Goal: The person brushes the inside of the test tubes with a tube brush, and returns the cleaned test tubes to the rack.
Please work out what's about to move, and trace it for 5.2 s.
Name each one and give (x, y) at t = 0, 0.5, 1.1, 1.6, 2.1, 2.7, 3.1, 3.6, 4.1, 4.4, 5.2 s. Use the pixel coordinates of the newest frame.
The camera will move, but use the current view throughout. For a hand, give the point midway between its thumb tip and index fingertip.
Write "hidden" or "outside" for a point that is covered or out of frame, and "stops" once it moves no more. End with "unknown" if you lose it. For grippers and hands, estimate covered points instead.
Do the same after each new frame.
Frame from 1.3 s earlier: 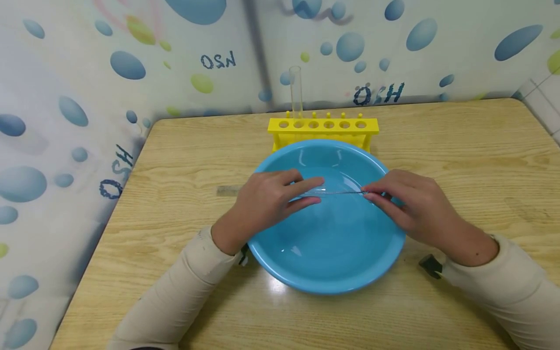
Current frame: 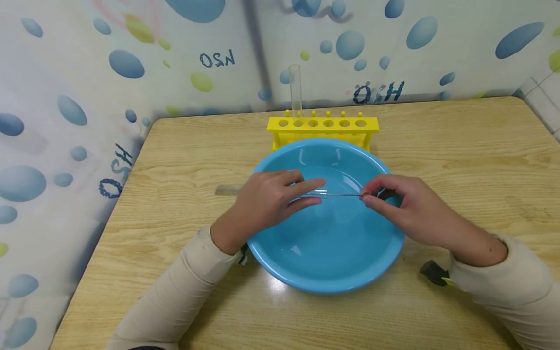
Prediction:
clear glass test tube: (273, 193) (273, 192) (277, 194) (279, 194) (277, 192) (273, 190) (272, 188) (266, 187) (260, 193) stops
wire-handled tube brush: (300, 194) (300, 191) (302, 197) (309, 194) (315, 191) (339, 183) (343, 178) (347, 177) (347, 181) (347, 180) (348, 176)
left hand: (316, 196) (316, 197) (320, 201) (320, 197) (317, 195) (313, 188) (311, 185) (307, 186) (299, 192) stops
right hand: (357, 200) (356, 193) (361, 208) (370, 200) (380, 195) (402, 181) (423, 171) (424, 169) (416, 172) (410, 167) (409, 160)

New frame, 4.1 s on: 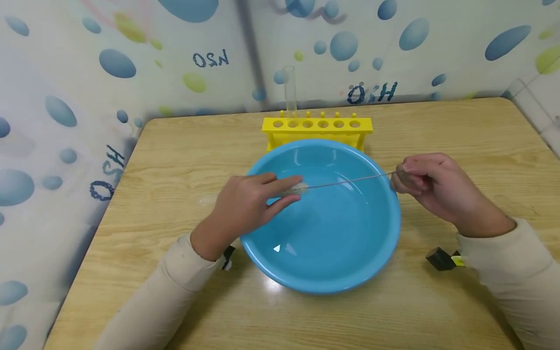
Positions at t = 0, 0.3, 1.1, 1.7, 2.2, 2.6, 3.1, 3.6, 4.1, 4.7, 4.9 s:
clear glass test tube: (255, 194) (253, 194) (252, 194) (250, 194) (250, 194) (250, 195) (249, 195) (252, 196) (260, 196) (265, 196) (266, 196)
wire-handled tube brush: (341, 182) (342, 182) (343, 177) (342, 178) (340, 181) (338, 182) (337, 184) (316, 190) (298, 195) stops
left hand: (294, 193) (293, 193) (293, 191) (292, 191) (292, 191) (292, 191) (292, 192) (295, 193) (303, 197) (310, 200) (311, 200)
right hand: (408, 174) (403, 169) (402, 161) (396, 162) (393, 165) (391, 166) (386, 170) (369, 182) (356, 187) (349, 192) (350, 194)

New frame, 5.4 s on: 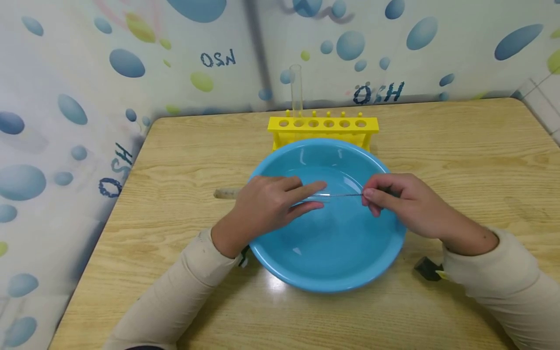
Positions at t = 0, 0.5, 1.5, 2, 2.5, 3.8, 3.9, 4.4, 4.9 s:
wire-handled tube brush: (299, 196) (299, 199) (301, 198) (300, 196) (302, 196) (305, 195) (305, 195) (321, 188) (337, 183)
right hand: (360, 198) (362, 208) (360, 200) (360, 202) (365, 199) (372, 203) (374, 202) (392, 188) (411, 180)

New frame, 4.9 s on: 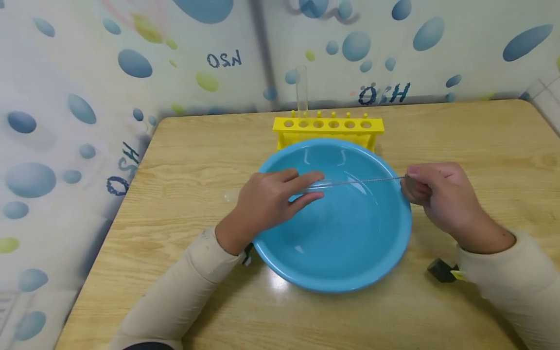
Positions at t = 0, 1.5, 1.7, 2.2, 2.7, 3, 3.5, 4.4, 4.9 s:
wire-handled tube brush: (341, 184) (365, 180) (364, 179) (361, 181) (360, 183) (359, 184) (360, 183) (357, 184) (338, 191)
right hand: (416, 182) (427, 170) (424, 168) (418, 175) (417, 178) (415, 179) (424, 183) (424, 192) (403, 202)

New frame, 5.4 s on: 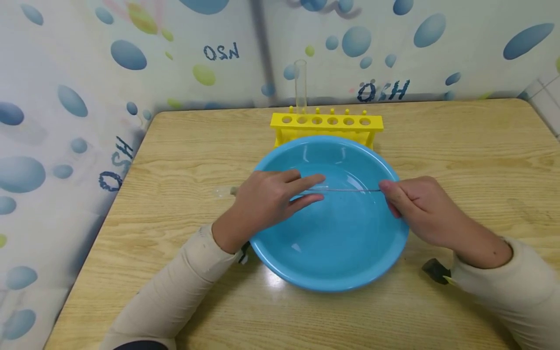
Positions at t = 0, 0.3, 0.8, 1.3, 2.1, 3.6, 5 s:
wire-handled tube brush: (317, 191) (311, 191) (307, 191) (298, 192) (299, 191) (296, 193) (305, 189)
right hand: (385, 200) (378, 201) (371, 201) (359, 202) (363, 197) (355, 200) (372, 190)

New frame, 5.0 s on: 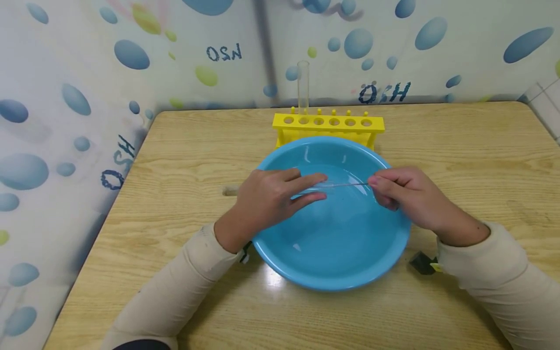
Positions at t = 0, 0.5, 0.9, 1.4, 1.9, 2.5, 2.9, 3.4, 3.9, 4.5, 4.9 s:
clear glass test tube: (277, 190) (276, 187) (276, 188) (275, 189) (276, 190) (277, 190) (277, 191) (271, 189) (263, 186) (261, 185) (257, 185)
wire-handled tube brush: (306, 189) (317, 184) (328, 184) (339, 185) (348, 185) (358, 183) (364, 182) stops
left hand: (319, 191) (317, 188) (316, 189) (318, 190) (318, 190) (318, 190) (319, 191) (314, 188) (309, 186) (306, 186) (302, 188)
right hand: (374, 190) (384, 184) (394, 188) (409, 191) (421, 191) (436, 188) (443, 185) stops

